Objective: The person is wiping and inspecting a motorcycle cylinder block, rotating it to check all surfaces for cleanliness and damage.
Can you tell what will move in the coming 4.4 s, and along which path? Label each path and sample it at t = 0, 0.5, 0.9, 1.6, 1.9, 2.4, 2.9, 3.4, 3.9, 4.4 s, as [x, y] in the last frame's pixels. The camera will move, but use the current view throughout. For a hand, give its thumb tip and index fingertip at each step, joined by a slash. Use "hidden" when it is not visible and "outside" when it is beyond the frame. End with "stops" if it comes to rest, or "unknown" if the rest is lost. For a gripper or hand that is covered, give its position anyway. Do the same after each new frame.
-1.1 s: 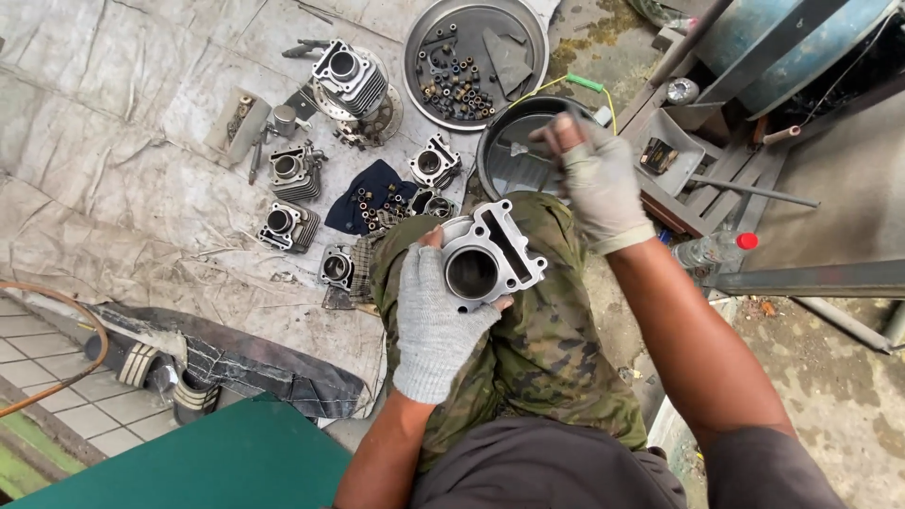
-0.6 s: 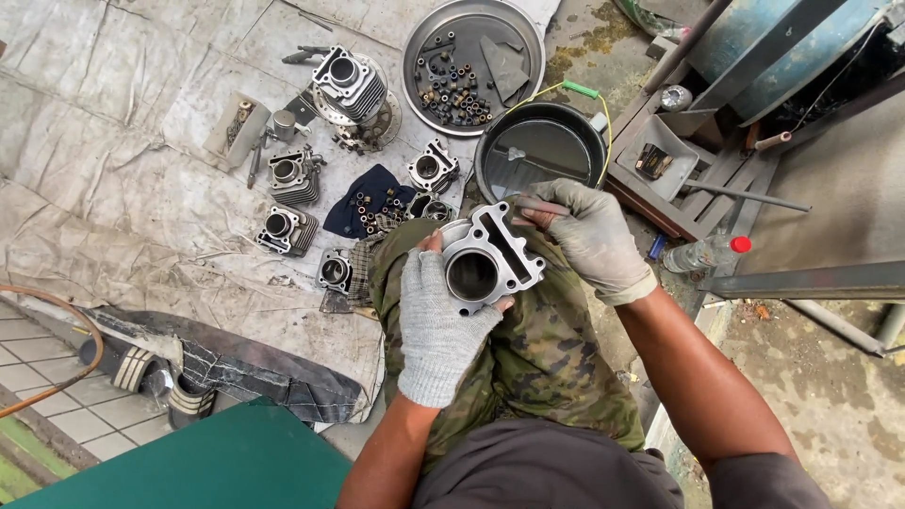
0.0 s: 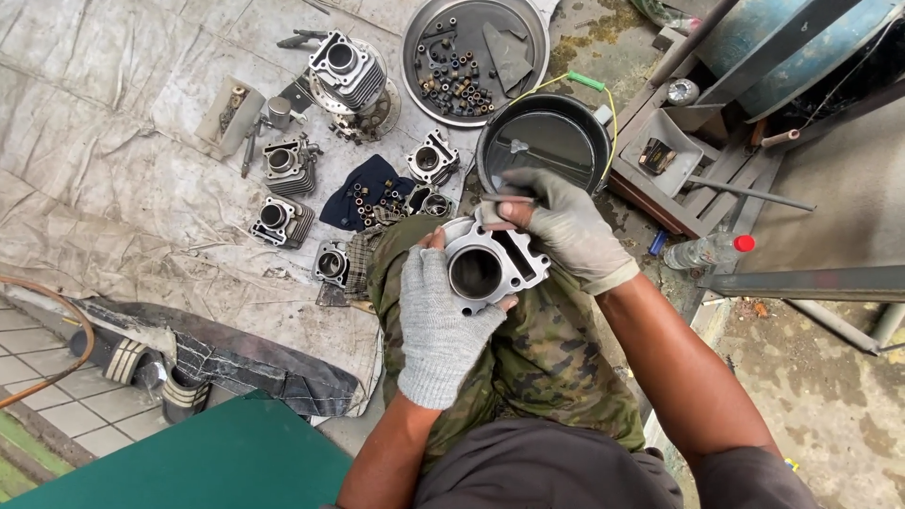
silver motorcycle cylinder block: [489, 262] [489, 268] [489, 269] [489, 269] [490, 264] [486, 258] [468, 256] [472, 273] [465, 267] [465, 267]
small folded piece of sandpaper: [501, 208] [504, 223] [507, 223] [506, 221] [500, 201] [519, 207] [524, 244] [549, 260] [502, 246] [502, 266]
left hand: [517, 305]/[438, 228] [513, 307]/[437, 230] [518, 311]/[443, 231] [512, 316]/[443, 232] [514, 310]/[445, 229] [491, 319]/[452, 209] [464, 304]/[426, 188] [480, 314]/[437, 224] [495, 289]/[437, 218] [489, 285]/[437, 218]
right hand: [491, 210]/[505, 179] [481, 212]/[476, 199] [482, 219]/[478, 203] [483, 208]/[475, 202] [470, 197]/[473, 196] [486, 212]/[487, 211] [505, 237]/[515, 224] [542, 253]/[543, 250] [491, 239]/[509, 216] [499, 326]/[492, 251]

